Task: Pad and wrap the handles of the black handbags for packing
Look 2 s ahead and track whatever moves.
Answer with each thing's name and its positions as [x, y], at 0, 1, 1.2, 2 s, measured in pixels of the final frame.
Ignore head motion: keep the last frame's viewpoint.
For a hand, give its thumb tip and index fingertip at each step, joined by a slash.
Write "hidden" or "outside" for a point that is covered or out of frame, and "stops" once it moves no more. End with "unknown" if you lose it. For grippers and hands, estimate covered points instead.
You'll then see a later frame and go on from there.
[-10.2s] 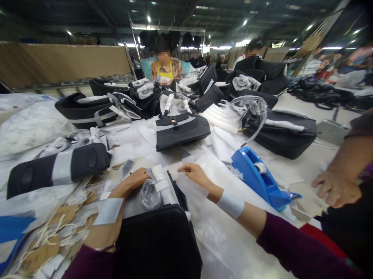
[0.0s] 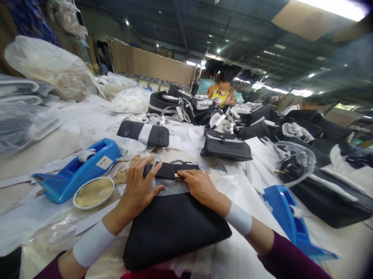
translucent wrapping sheet: [171, 187] [164, 184] [163, 182] [158, 179]
left hand: [163, 184]/[161, 166] [148, 167]/[150, 161] stops
right hand: [186, 179]/[177, 174] [187, 193]/[183, 181] [187, 192]/[183, 180] [178, 176]/[173, 171]

